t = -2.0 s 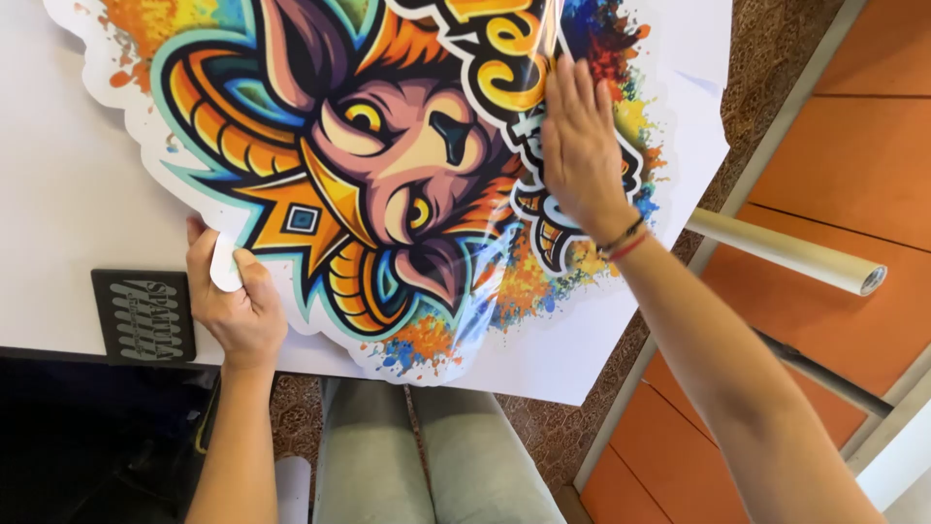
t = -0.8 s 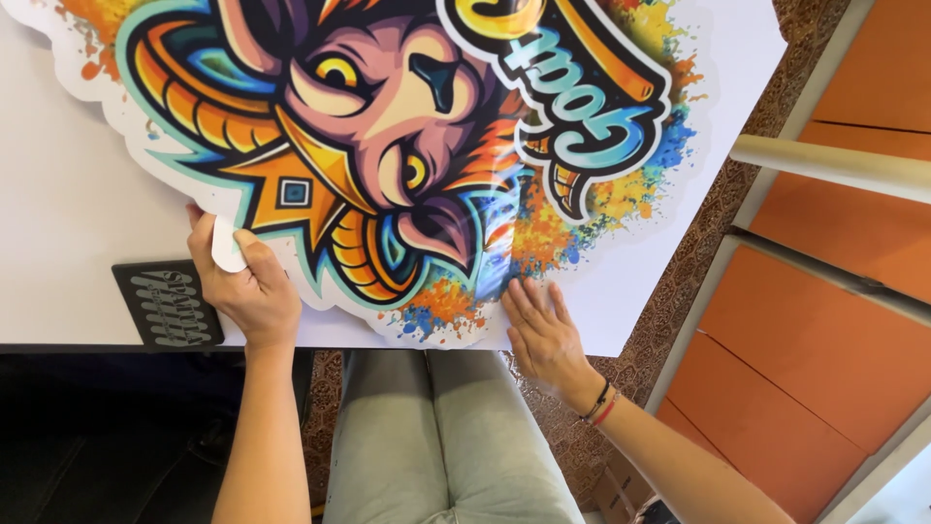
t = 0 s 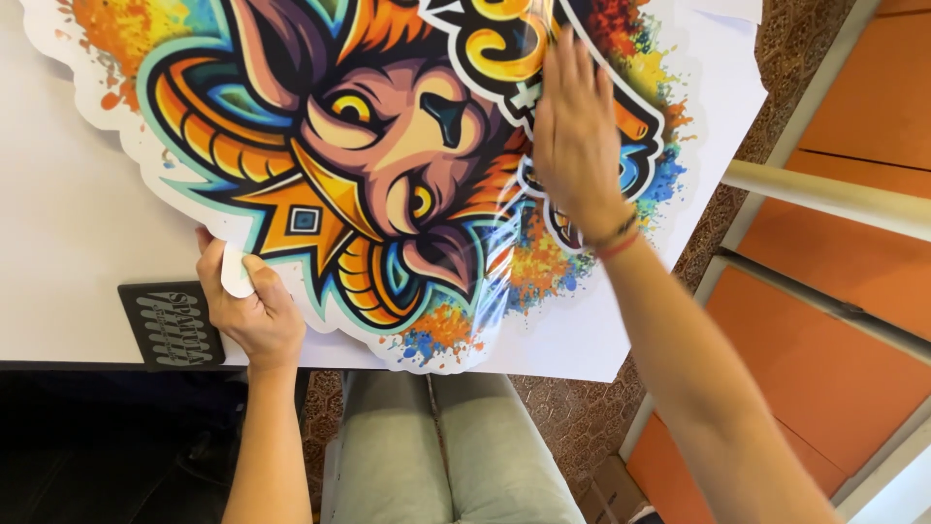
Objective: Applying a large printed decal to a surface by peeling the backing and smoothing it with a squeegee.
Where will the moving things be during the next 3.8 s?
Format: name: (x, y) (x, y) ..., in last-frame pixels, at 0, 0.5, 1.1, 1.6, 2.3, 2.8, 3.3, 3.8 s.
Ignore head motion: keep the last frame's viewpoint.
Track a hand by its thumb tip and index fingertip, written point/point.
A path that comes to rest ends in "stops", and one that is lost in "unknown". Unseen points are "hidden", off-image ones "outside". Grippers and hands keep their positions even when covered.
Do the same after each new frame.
left hand: (242, 268)/(259, 268) (244, 258)/(240, 240) (251, 253)/(247, 236) (255, 255)/(246, 231) (253, 253)/(247, 234) (254, 266)/(263, 269) (252, 261)/(248, 254) (244, 255)/(243, 246)
right hand: (542, 99)/(551, 43) (542, 25)/outside (528, 214)/(525, 166) (508, 338)/(501, 298) (517, 222)/(521, 179) outside outside (533, 197)/(528, 150)

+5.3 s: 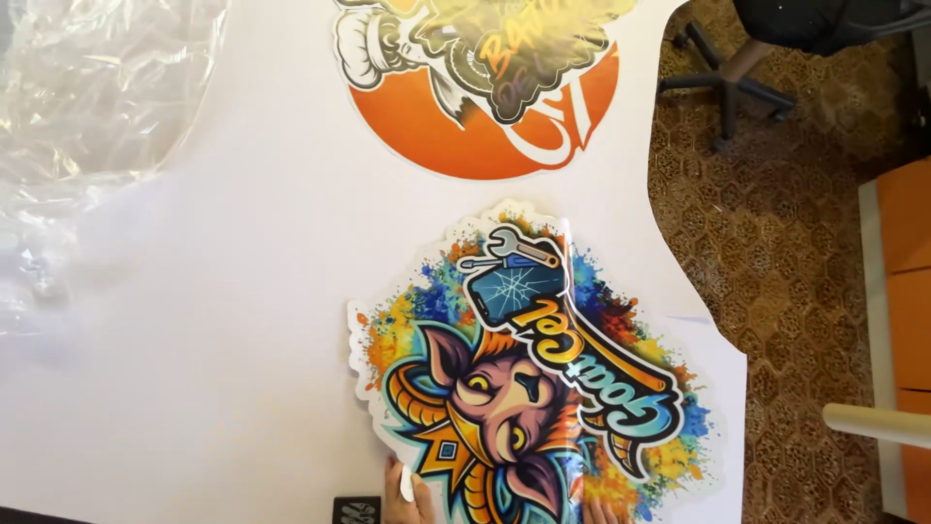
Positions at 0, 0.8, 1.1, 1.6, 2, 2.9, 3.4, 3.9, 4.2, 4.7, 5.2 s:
large colorful goat decal with white backing: (527, 376) (512, 368) (508, 385) stops
left hand: (412, 473)/(407, 468) (409, 477)/(393, 459) (410, 488)/(404, 482) (409, 486)/(410, 490) (409, 483)/(407, 472) (405, 489)/(406, 488) (408, 488)/(410, 493) (409, 486)/(408, 473) stops
right hand: (574, 510)/(570, 479) (576, 283)/(575, 256) (573, 278)/(573, 252) (580, 386)/(577, 354) (579, 486)/(573, 451) outside (582, 396)/(578, 364) (571, 308)/(567, 293) (580, 368)/(574, 338) (579, 517)/(571, 481) outside

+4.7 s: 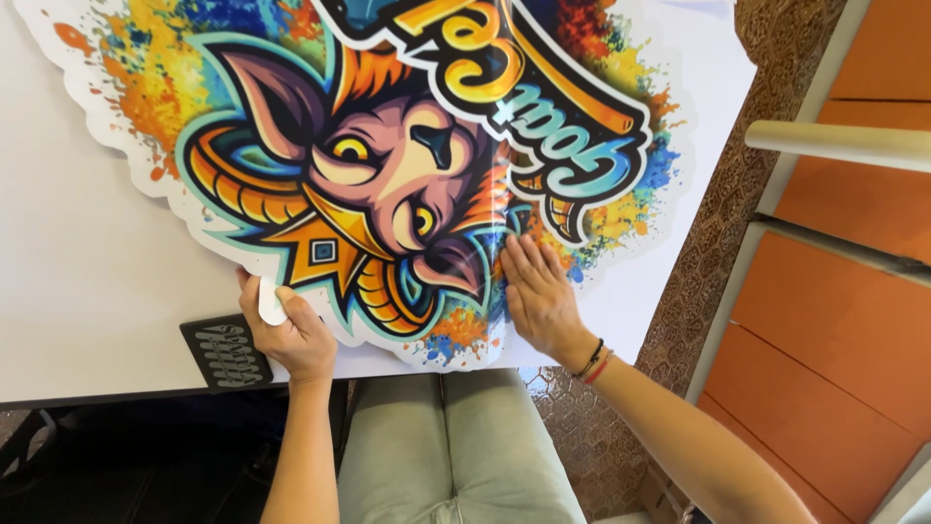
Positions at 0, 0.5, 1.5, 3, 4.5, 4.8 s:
left hand: (280, 286)/(274, 271) (278, 286)/(270, 268) (277, 286)/(269, 271) (277, 291)/(270, 273) (275, 304)/(264, 282) (221, 259)/(237, 216)
right hand: (506, 287)/(498, 250) (505, 354)/(495, 320) (509, 309)/(495, 280) (509, 65)/(506, 43) (514, 365)/(502, 332) (524, 296)/(521, 254)

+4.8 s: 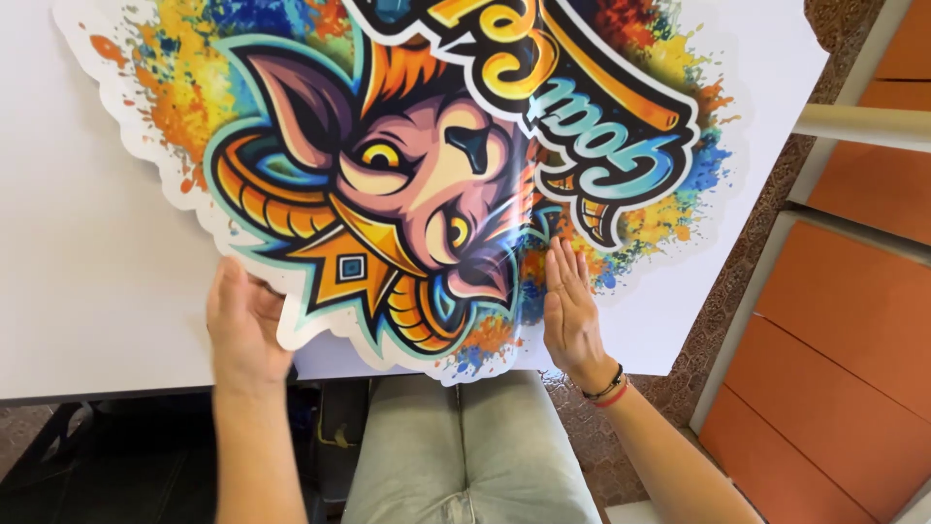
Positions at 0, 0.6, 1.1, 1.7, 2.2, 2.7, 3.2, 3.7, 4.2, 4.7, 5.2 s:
large colorful goat decal with white backing: (433, 131) (428, 138) (419, 138) (421, 134) (420, 131) (424, 132) (420, 134) (421, 129) (534, 163) (658, 178) (687, 172)
left hand: (245, 262)/(261, 215) (219, 222)/(222, 234) (223, 215)/(216, 254) (216, 216)/(222, 214) (213, 215)/(218, 217) (218, 213)/(223, 225) (211, 214)/(219, 221) (211, 212)/(220, 210) (515, 349)/(496, 353) (403, 262)/(348, 249) (404, 257)/(379, 255)
right hand: (552, 297)/(550, 253) (562, 282)/(559, 245) (530, 302)/(526, 266) (533, 265)/(535, 224) (531, 200)/(527, 159) (533, 248)/(531, 205) (523, 331)/(519, 296) (524, 306)/(517, 267) (478, 419)/(520, 347) (887, 280)/(845, 353) (861, 241)/(823, 285)

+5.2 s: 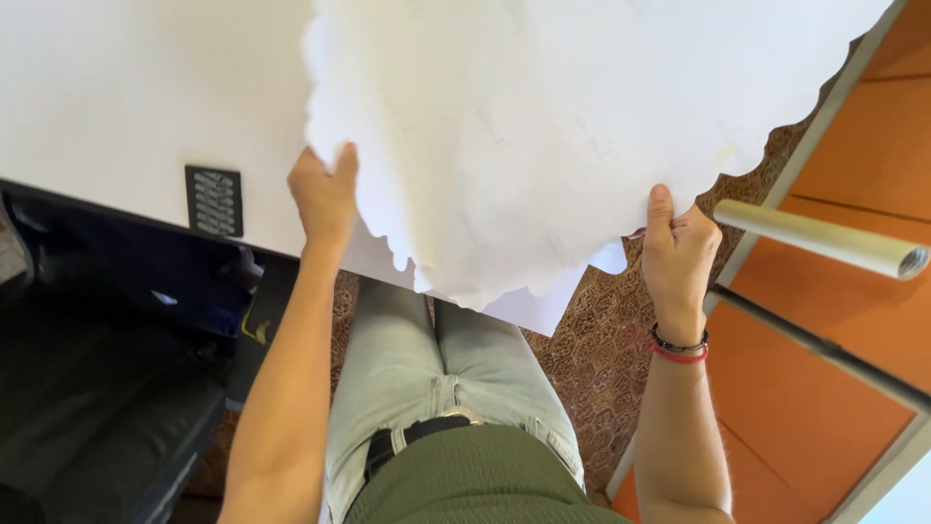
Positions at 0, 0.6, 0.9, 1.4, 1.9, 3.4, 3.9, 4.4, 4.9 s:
large colorful goat decal with white backing: (567, 124) (605, 98) (594, 92) (575, 106) (573, 94) (573, 130) (503, 102) (411, 107) (413, 84)
left hand: (366, 150)/(347, 147) (569, 227)/(585, 237) (601, 237)/(625, 246) (655, 206)/(669, 230) (676, 200)/(689, 197) (408, 220)/(398, 181) (571, 276)/(500, 155) (300, 145)/(320, 176) (243, 123)/(240, 169)
right hand: (667, 193)/(648, 229) (665, 178)/(670, 240) (648, 207)/(665, 240) (628, 195)/(650, 198) (626, 171)/(645, 142) (680, 208)/(715, 264) (567, 143)/(582, 205) (519, 179)/(526, 147) (499, 223)/(519, 167)

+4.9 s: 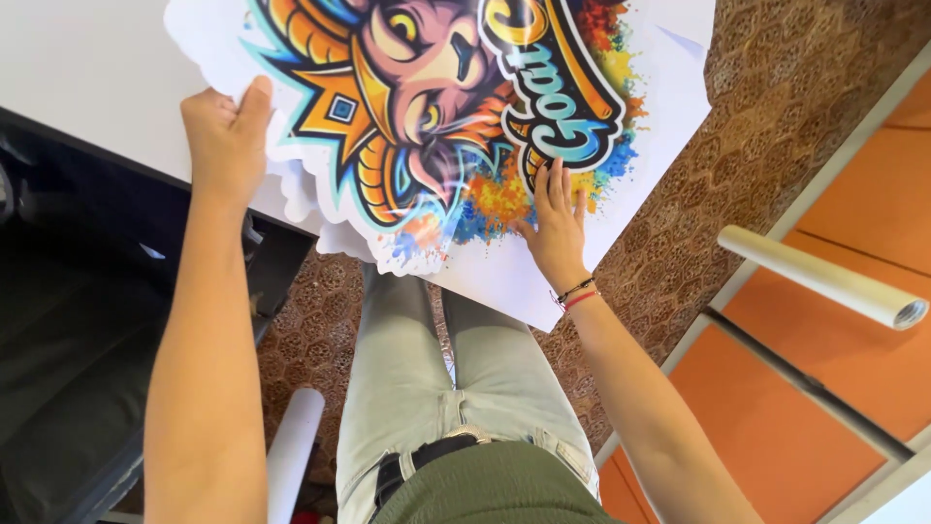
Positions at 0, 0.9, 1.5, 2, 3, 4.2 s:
large colorful goat decal with white backing: (451, 65) (423, 66) (429, 58) (428, 63) (429, 71) (418, 64)
black patterned squeegee: (224, 157) (224, 157) (227, 159) (512, 270) (471, 243) (436, 304)
left hand: (267, 81)/(258, 130) (273, 68)/(272, 72) (278, 69)/(275, 61) (274, 72)/(272, 47) (271, 72)/(270, 79) (260, 67)/(258, 79)
right hand: (512, 221)/(542, 167) (480, 249)/(498, 222) (200, 179)/(216, 150) (492, 265)/(512, 260) (468, 238)/(494, 230) (439, 299)/(457, 292)

